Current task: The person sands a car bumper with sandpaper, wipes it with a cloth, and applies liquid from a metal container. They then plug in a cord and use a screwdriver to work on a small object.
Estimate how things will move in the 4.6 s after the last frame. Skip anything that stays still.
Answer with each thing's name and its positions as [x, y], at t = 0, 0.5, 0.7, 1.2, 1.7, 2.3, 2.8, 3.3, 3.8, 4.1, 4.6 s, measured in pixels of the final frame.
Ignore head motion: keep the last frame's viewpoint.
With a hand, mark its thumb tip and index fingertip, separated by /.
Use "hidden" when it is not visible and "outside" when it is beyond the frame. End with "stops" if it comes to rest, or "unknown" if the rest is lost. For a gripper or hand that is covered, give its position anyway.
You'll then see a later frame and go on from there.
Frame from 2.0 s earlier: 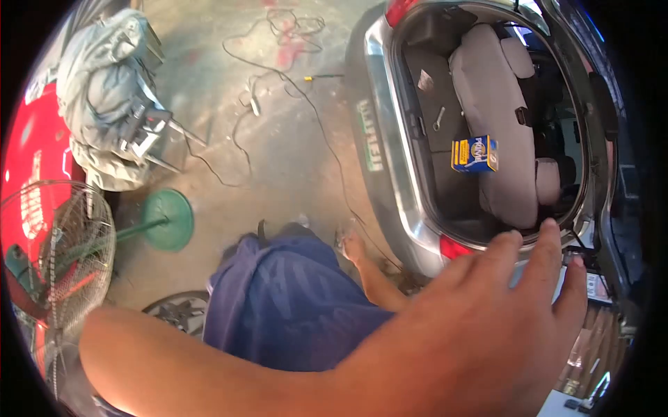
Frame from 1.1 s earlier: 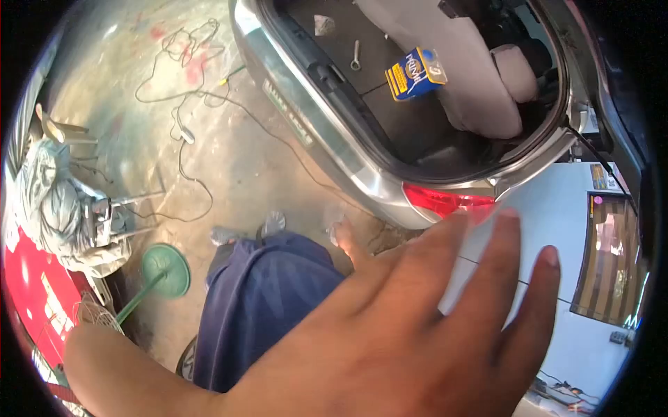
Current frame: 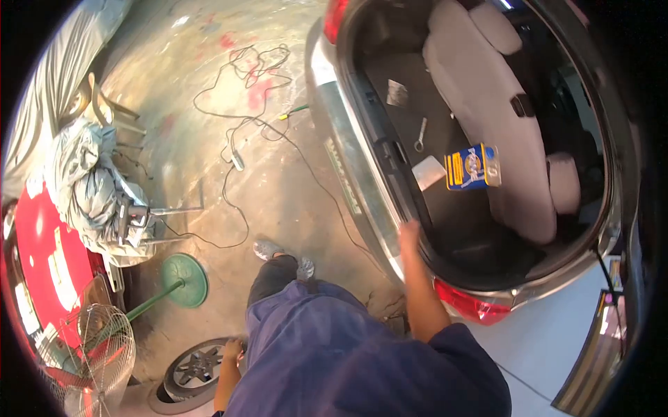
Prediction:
left hand: [241, 334]/[240, 335] [212, 234]/[209, 232] [221, 217]/[218, 216] [211, 188]/[211, 194] [239, 163]/[244, 169] [245, 152]/[251, 154] [243, 146]/[249, 148] [241, 146]/[247, 148] [238, 156]/[243, 160] stops
right hand: [401, 222]/[404, 224] [372, 233]/[374, 230] [374, 251]/[371, 251] [297, 136]/[299, 141] [238, 139]/[239, 137] [269, 128]/[272, 128] [300, 91]/[301, 90] [303, 100]/[300, 96] [303, 96]/[301, 91] [302, 92]/[300, 86] [301, 82]/[298, 78]

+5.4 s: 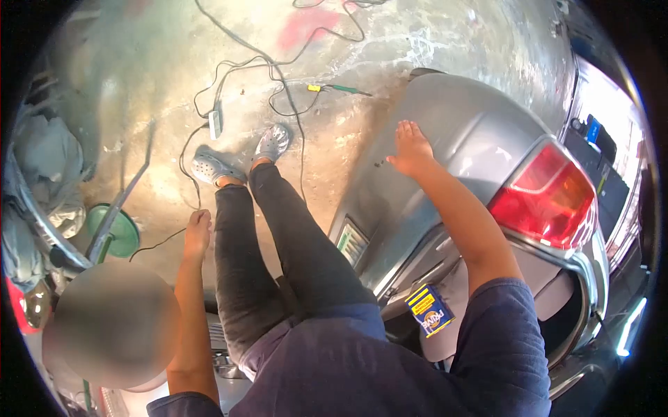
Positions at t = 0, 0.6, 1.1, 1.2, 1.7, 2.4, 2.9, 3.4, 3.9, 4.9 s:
white power strip: [214, 125] [214, 125] [214, 125] [214, 125] [214, 125] [214, 125] [214, 125] [214, 125] [214, 125] [226, 118]
left hand: [207, 213]/[209, 213] [228, 222]/[224, 215] [105, 206]/[103, 208] [107, 196]/[107, 206] unknown

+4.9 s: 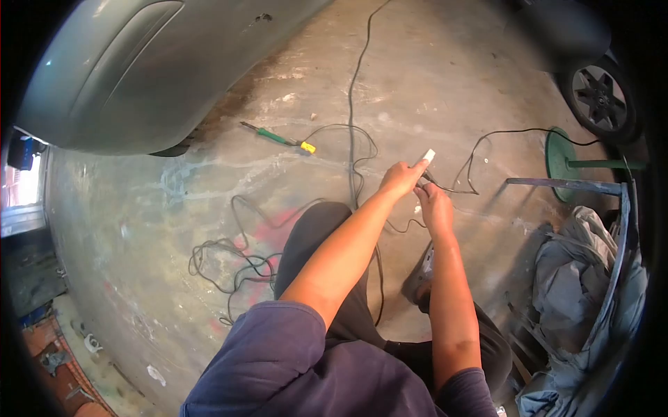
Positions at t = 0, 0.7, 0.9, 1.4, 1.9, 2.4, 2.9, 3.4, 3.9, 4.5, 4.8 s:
white power strip: [422, 166] [410, 149] [408, 136] [381, 116] [382, 129] [405, 183] [412, 182] [420, 182] stops
green soldering iron with cord: [269, 134] [269, 134] [270, 136] [289, 144] [487, 250] [531, 274] [528, 272] [468, 313] [483, 310] stops
stubby yellow-handled screwdriver: [307, 147] [307, 147] [307, 147] [307, 147] [307, 147] [307, 147] [307, 147] [307, 147] [307, 147] [371, 148] [431, 208]
left hand: [426, 161]/[411, 180] [414, 147]/[404, 163] [410, 134]/[405, 146] [382, 116]/[373, 124] [385, 125]/[382, 139] [411, 183]/[398, 183] [405, 191]/[401, 188] [397, 154]/[390, 152] [291, 164]/[285, 159] [366, 155]/[360, 151] [418, 209]/[422, 194]
right hand: [417, 190]/[424, 194] [507, 230]/[510, 229] [567, 241]/[565, 242] unknown

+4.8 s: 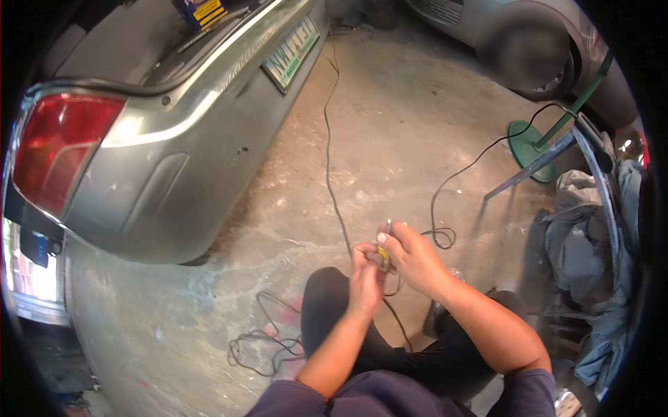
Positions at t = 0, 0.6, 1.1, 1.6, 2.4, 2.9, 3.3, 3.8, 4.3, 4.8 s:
stubby yellow-handled screwdriver: [383, 252] [427, 218] [456, 223] [409, 256] [366, 360] [392, 336] [439, 336] hidden hidden hidden
left hand: [376, 256]/[376, 246] [421, 222]/[427, 214] [449, 227]/[457, 217] [403, 263]/[406, 260] [357, 373]/[356, 357] [385, 351]/[384, 338] [437, 353]/[428, 336] unknown
right hand: [381, 237]/[383, 234] [432, 191]/[414, 200] [463, 194]/[450, 204] [423, 238]/[424, 225] [365, 370]/[367, 372] [394, 346]/[399, 352] [441, 352]/[449, 343] unknown

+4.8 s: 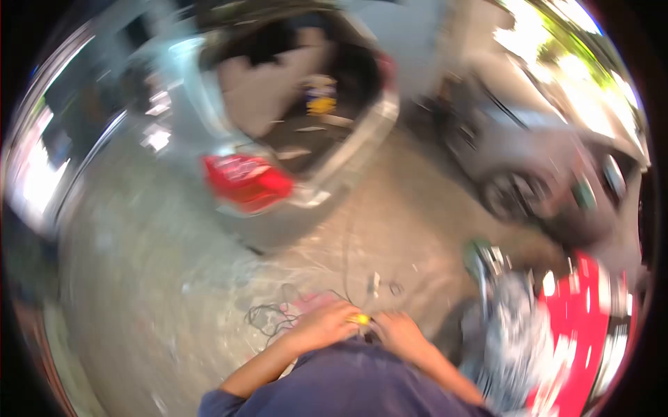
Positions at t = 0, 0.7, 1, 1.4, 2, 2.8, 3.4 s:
stubby yellow-handled screwdriver: [362, 319] [399, 332] [393, 323] [409, 344] [405, 416] outside outside
white cloth: hidden [453, 413] [453, 413] [453, 413] [455, 411] outside outside
left hand: [357, 329]/[358, 316] [394, 339]/[399, 328] [392, 329]/[394, 320] [408, 351]/[403, 345] outside outside outside
right hand: [372, 330]/[373, 321] [418, 346]/[418, 338] [382, 402]/[382, 406] outside [453, 414]/[451, 415] outside outside

